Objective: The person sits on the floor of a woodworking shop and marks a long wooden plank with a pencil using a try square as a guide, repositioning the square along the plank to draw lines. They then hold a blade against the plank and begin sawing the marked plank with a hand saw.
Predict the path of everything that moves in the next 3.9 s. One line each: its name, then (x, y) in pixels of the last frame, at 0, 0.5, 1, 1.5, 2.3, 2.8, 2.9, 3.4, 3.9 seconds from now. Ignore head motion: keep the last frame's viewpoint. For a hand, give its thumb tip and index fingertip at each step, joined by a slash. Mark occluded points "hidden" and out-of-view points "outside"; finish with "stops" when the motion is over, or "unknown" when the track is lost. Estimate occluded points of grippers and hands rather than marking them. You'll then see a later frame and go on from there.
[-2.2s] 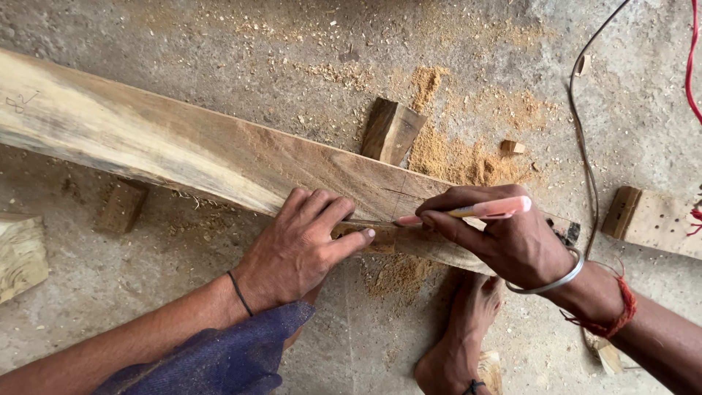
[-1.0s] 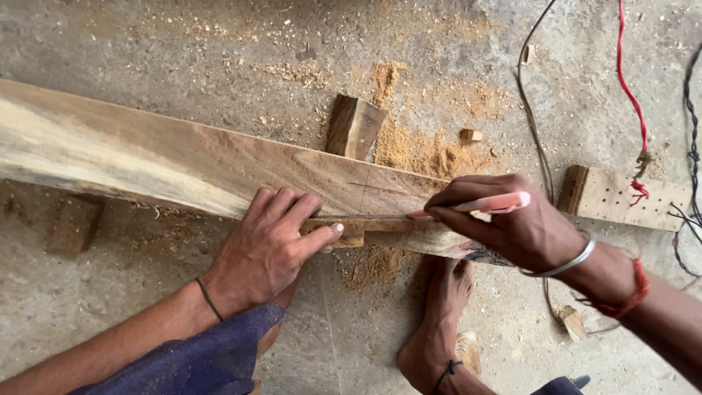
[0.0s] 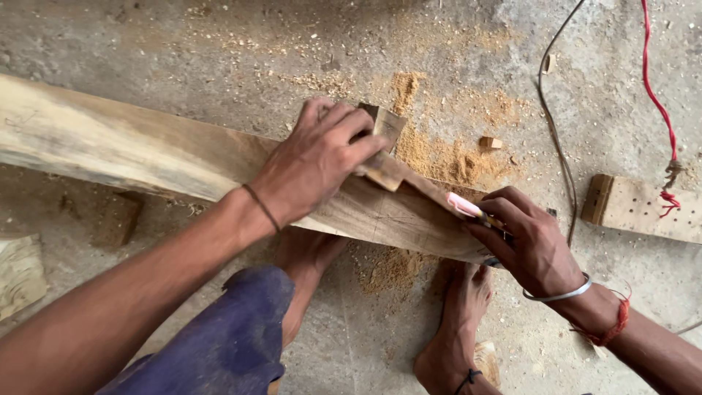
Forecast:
pink pen: (480, 215) (471, 212) (474, 210) (476, 197) (473, 192) stops
left hand: (365, 157)/(382, 143) (369, 146)/(323, 148) (375, 182)/(373, 138) (368, 170)/(360, 132) (366, 170)/(360, 132) (368, 172)/(360, 131) (369, 171)/(360, 132) (368, 178)/(382, 143) (368, 175)/(382, 142)
right hand: (474, 232)/(477, 210) (465, 226)/(468, 202) (462, 223)/(470, 203) (458, 213)/(461, 198) stops

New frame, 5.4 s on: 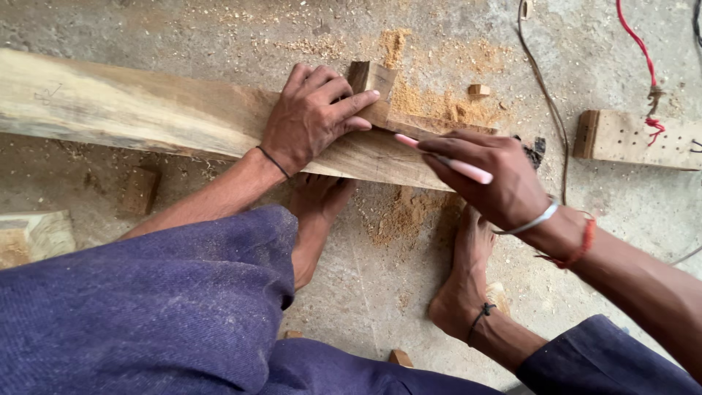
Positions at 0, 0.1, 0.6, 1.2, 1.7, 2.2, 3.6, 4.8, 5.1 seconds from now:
pink pen: (443, 159) (430, 158) (431, 159) (474, 149) (442, 157) (537, 159) (529, 138) (506, 77) (518, 84)
wooden try square: (389, 121) (389, 119) (387, 119) (387, 120) (388, 119) (388, 116) (533, 225) stops
long wooden plank with dark end: (225, 118) (225, 118) (225, 118) (225, 118) (225, 118) (225, 118) (225, 118) (212, 47) (222, 39)
left hand: (365, 127)/(371, 95) (366, 126)/(373, 94) (366, 127)/(373, 92) (366, 127)/(373, 94) (366, 125)/(371, 92) (366, 125)/(369, 91) (423, 43)/outside (432, 109)/(460, 13) (467, 37)/outside
right hand: (430, 164)/(422, 145) (423, 163)/(414, 145) (425, 165)/(415, 147) (457, 155)/(451, 142) (433, 165)/(418, 145) (518, 166)/(517, 161) (540, 174)/(548, 167) (506, 96)/(518, 76) (497, 98)/(529, 88)

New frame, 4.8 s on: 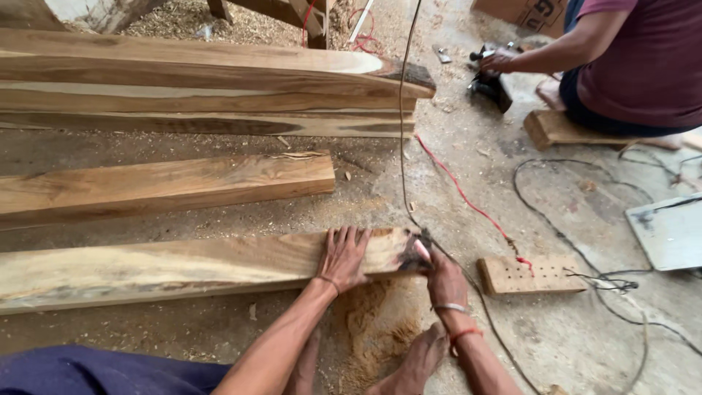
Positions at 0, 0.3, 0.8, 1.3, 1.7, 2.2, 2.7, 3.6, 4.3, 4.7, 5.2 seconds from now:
pink pen: (424, 253) (435, 256) (365, 292) (482, 346) (469, 341) stops
long wooden plank with dark end: (208, 267) (215, 261) (219, 263) (276, 252) (291, 245) (234, 261) (196, 261) (177, 260) (187, 256) (183, 262) (200, 258)
hand saw: outside outside outside outside hidden hidden hidden (400, 284) (391, 286) (409, 282) (403, 273)
left hand: (371, 284)/(370, 223) (370, 237)/(357, 211) (331, 228)/(318, 230) (371, 258)/(367, 232) (365, 265)/(372, 243) (366, 288)/(370, 261) (369, 271)/(356, 215) (357, 274)/(346, 212) (370, 276)/(347, 216) (380, 270)/(357, 212) (382, 273)/(368, 209)
right hand: (421, 266)/(424, 252) (416, 269)/(435, 259) (367, 308)/(365, 293) (498, 344)/(509, 328) outside outside (409, 331)/(408, 344) (390, 354)/(391, 370) (388, 354)/(390, 377) (404, 351)/(404, 369) (404, 331)/(400, 356)

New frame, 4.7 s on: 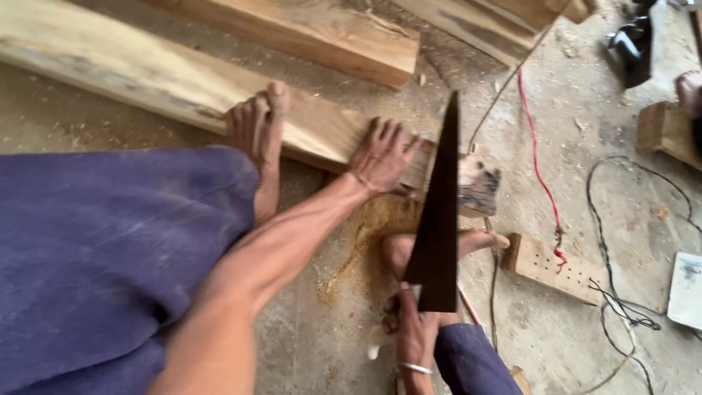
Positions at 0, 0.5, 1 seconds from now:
long wooden plank with dark end: (214, 97) (235, 100) (257, 108)
hand saw: (439, 225) (440, 215) (437, 211)
left hand: (414, 199)/(420, 128) (416, 204)/(434, 130) (420, 143)/(436, 137)
right hand: (405, 285)/(397, 299) (416, 269)/(400, 288) (416, 265)/(403, 283)

